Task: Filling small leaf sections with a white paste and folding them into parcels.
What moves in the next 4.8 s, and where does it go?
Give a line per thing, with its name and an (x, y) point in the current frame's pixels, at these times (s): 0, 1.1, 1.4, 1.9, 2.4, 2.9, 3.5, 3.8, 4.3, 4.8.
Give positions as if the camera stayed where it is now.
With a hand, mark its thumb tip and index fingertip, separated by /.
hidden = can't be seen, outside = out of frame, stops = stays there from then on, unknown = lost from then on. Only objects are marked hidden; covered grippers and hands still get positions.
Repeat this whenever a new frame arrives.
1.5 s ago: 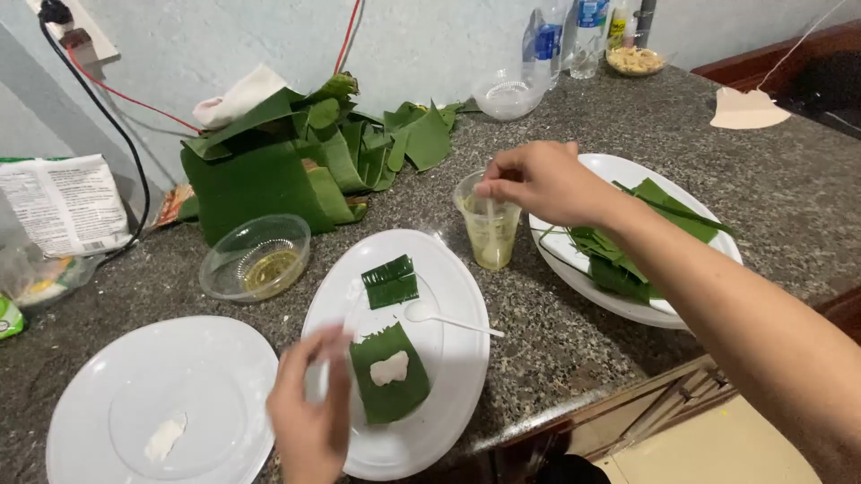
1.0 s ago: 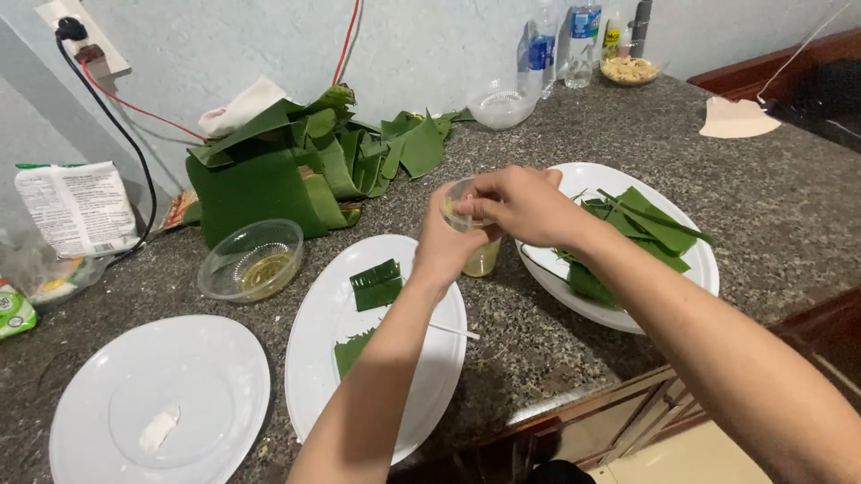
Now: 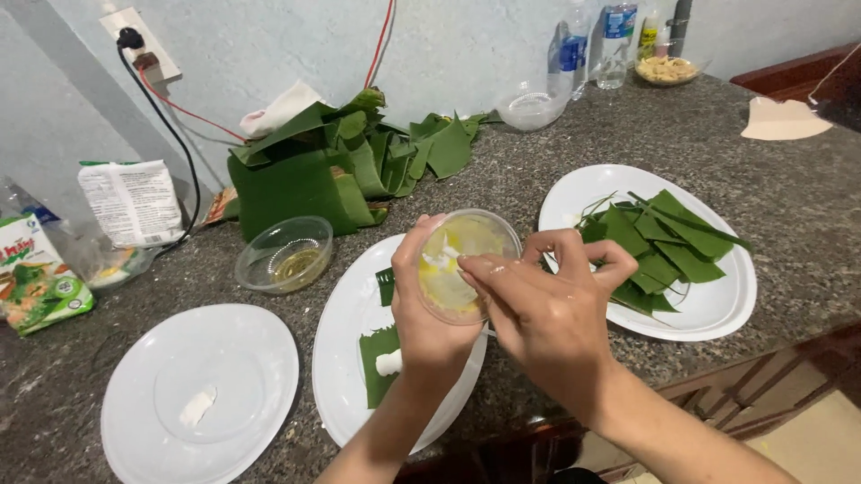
clear plastic cup with yellow filling: (467, 265) (503, 222) (504, 222) (468, 243) stops
white plastic spoon with yellow residue: (456, 258) (589, 204) (562, 222) (365, 320) (355, 316) (354, 317) (349, 316) (336, 314) (325, 314) (373, 305)
white plastic spoon: (469, 326) (469, 326) (469, 326) (450, 314) (428, 300) (392, 347) (385, 359) (382, 361) (376, 360) (406, 312)
left hand: (489, 284)/(429, 226) (531, 242)/(477, 196) (515, 255)/(456, 203) (381, 323)/(387, 322) (366, 322)/(364, 322) (361, 321)/(361, 325) (354, 318)/(355, 327) (341, 316)/(343, 326) (332, 316)/(334, 324) (378, 309)/(380, 310)
right hand: (475, 272)/(466, 266) (657, 170)/(647, 169) (615, 166)/(609, 137) (355, 300)/(332, 264) (444, 304)/(446, 299) (415, 350)/(415, 345) (412, 361)/(415, 358) (414, 359)/(413, 354) (416, 354)/(418, 347) (437, 306)/(431, 294)

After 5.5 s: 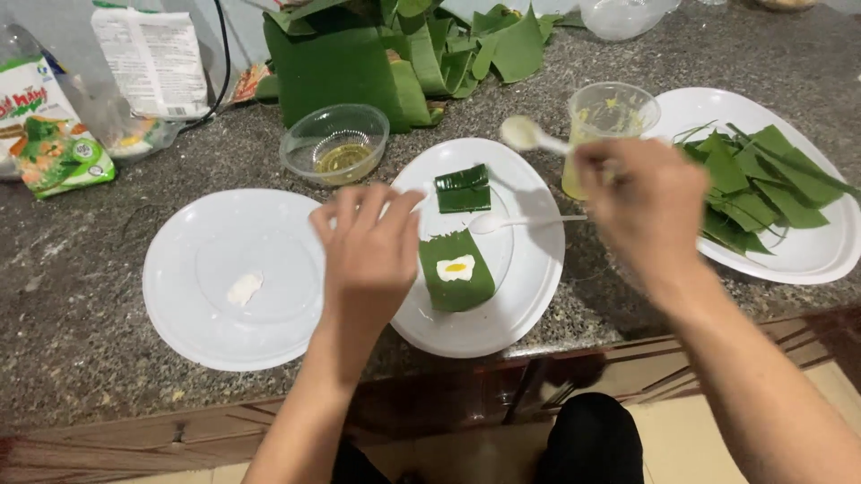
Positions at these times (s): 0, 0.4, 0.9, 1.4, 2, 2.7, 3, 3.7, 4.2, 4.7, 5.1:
white plastic spoon with yellow residue: (554, 144) (654, 97) hidden hidden hidden hidden hidden hidden hidden hidden hidden
banana leaf piece with white paste: (456, 270) (456, 270) (456, 270) (454, 271) (455, 272) (460, 281) (463, 283) (461, 279) (462, 285) (459, 297) (463, 288)
left hand: (413, 216)/(422, 199) (391, 268)/(402, 248) (412, 265)/(415, 258) (428, 268)/(424, 227) (426, 254)/(418, 217) (439, 269)/(450, 265) (431, 287)/(449, 279) (449, 283)/(444, 256) (444, 290)/(445, 277) (445, 302)/(446, 304) (461, 311)/(450, 299)
right hand: (585, 148)/(576, 157) (716, 73)/(687, 72) (632, 83)/(628, 90) (464, 239)/(466, 226) (475, 255)/(473, 251) (478, 258)/(468, 252) (494, 271)/(478, 272) (473, 272)/(469, 251) (468, 290)/(471, 265) (482, 295)/(479, 296) (475, 302)/(471, 286)

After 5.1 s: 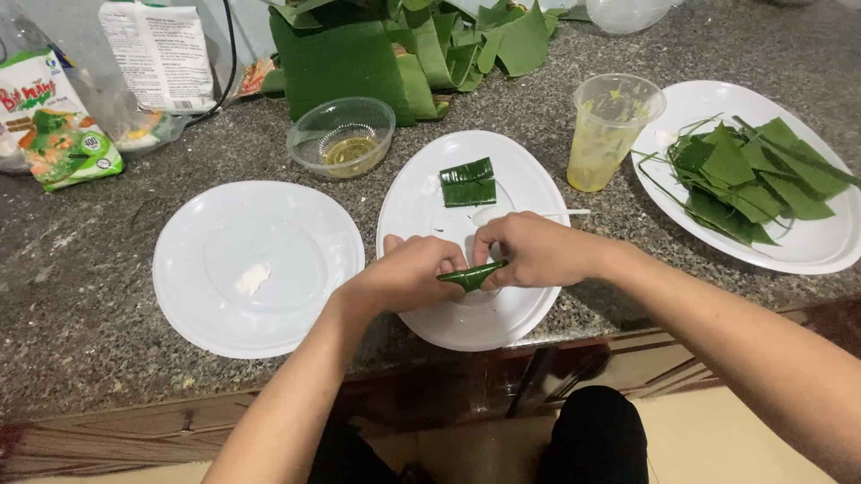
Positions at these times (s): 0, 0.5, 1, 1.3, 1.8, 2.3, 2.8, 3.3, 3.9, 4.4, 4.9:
banana leaf piece with white paste: (472, 276) (466, 243) (471, 247) (478, 241) (478, 246) (467, 254) (471, 263) (470, 253) (470, 248) (475, 247) (494, 252)
thin banana leaf tying strip: hidden hidden hidden hidden hidden hidden hidden hidden (705, 130) (774, 69) (718, 88)
left hand: (469, 298)/(458, 286) (452, 254)/(471, 237) (463, 237)/(446, 192) (446, 246)/(444, 207) (453, 249)/(472, 230) (469, 263)/(469, 224) (471, 267)/(482, 275) (476, 258)/(481, 256) (475, 254)/(482, 259) (485, 253)/(490, 256) (499, 260)/(509, 263)
right hand: (483, 288)/(479, 274) (478, 245)/(474, 231) (479, 252)/(472, 228) (487, 249)/(481, 224) (484, 263)/(478, 233) (493, 257)/(484, 241) (550, 246)/(530, 242) (685, 169)/(693, 173) (711, 135)/(712, 147) (801, 66)/(788, 73) (744, 79)/(720, 95)

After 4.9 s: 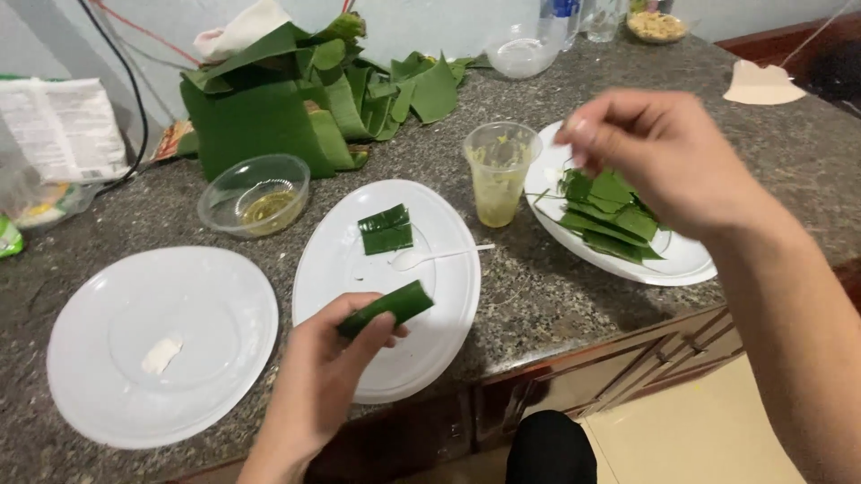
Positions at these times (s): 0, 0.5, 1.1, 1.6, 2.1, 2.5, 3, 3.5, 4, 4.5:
banana leaf piece with white paste: (386, 308) (362, 307) (356, 314) (348, 297) (346, 285) (360, 282) (354, 299) (311, 293) (317, 297) (329, 295)
thin banana leaf tying strip: (557, 142) (390, 271) (369, 301) (373, 300) (362, 299) (368, 290) (371, 289) (348, 284) (335, 291) (350, 283)
left hand: (390, 315)/(405, 316) (355, 314)/(368, 304) (371, 312)/(376, 304) (348, 303)/(357, 290) (340, 292)/(365, 267) (350, 290)/(351, 258) (351, 299)/(366, 314) (312, 296)/(332, 311) (320, 310)/(327, 310) (335, 313)/(330, 308)
right hand: (575, 135)/(561, 148) (402, 277)/(405, 297) (382, 290)/(392, 315) (379, 331)/(383, 272) (370, 303)/(376, 323) (372, 295)/(393, 318) (381, 280)/(398, 305) (379, 276)/(390, 276) (348, 293)/(355, 290) (350, 282)/(351, 271)

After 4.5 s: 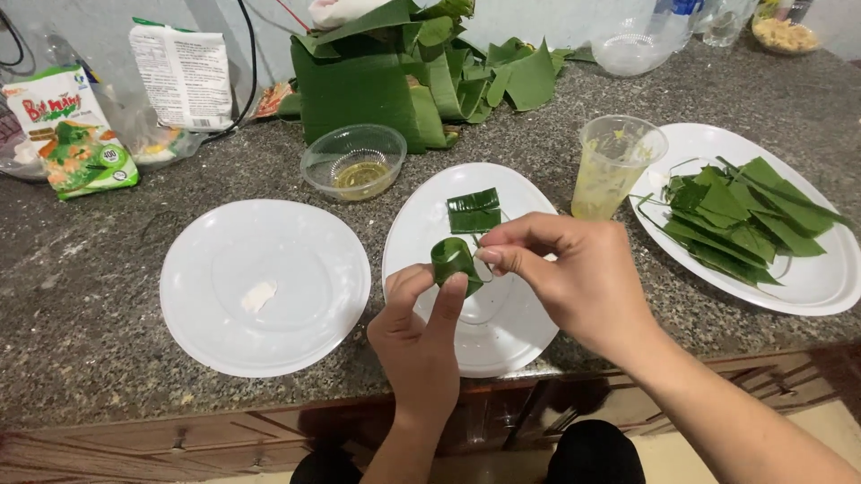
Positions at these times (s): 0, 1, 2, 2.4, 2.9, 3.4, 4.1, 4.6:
banana leaf piece with white paste: (455, 265) (458, 265) (480, 264) (479, 265) (475, 270) (476, 266) (480, 280) (490, 299)
thin banana leaf tying strip: (479, 255) (483, 260) (499, 263) (483, 257) (484, 264) (478, 261) (475, 271) (477, 282)
left hand: (460, 283)/(452, 278) (462, 281)/(454, 278) (480, 264)/(493, 277) (474, 266)/(447, 249) (476, 266)/(487, 264) (452, 257)/(464, 259) (443, 268)/(457, 274) (466, 297)/(472, 310)
right hand: (482, 254)/(480, 244) (488, 257)/(485, 251) (512, 265)/(511, 284) (494, 257)/(502, 282) (492, 262)/(490, 286) (495, 256)/(505, 279) (492, 262)/(491, 278) (494, 275)/(487, 286)

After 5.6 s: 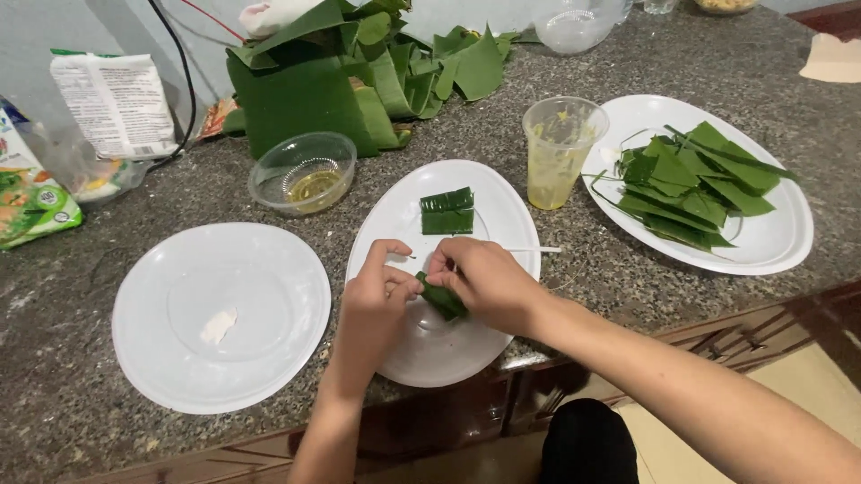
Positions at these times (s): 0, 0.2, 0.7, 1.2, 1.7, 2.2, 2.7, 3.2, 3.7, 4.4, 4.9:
left hand: (410, 284)/(409, 256) (417, 282)/(409, 239) (419, 290)/(406, 227) (414, 296)/(420, 241) (425, 298)/(407, 217) (426, 297)/(401, 217) (425, 297)/(394, 220) (425, 296)/(401, 224) (426, 301)/(408, 222) (434, 300)/(399, 216) (431, 298)/(393, 214)
right hand: (431, 276)/(439, 280) (424, 273)/(431, 279) (434, 271)/(441, 275) (429, 290)/(437, 296) (434, 279)/(435, 251) (428, 274)/(426, 280) (439, 275)/(430, 270) (457, 306)/(458, 303) (431, 286)/(438, 284) (432, 276)/(432, 277) (437, 277)/(433, 277)

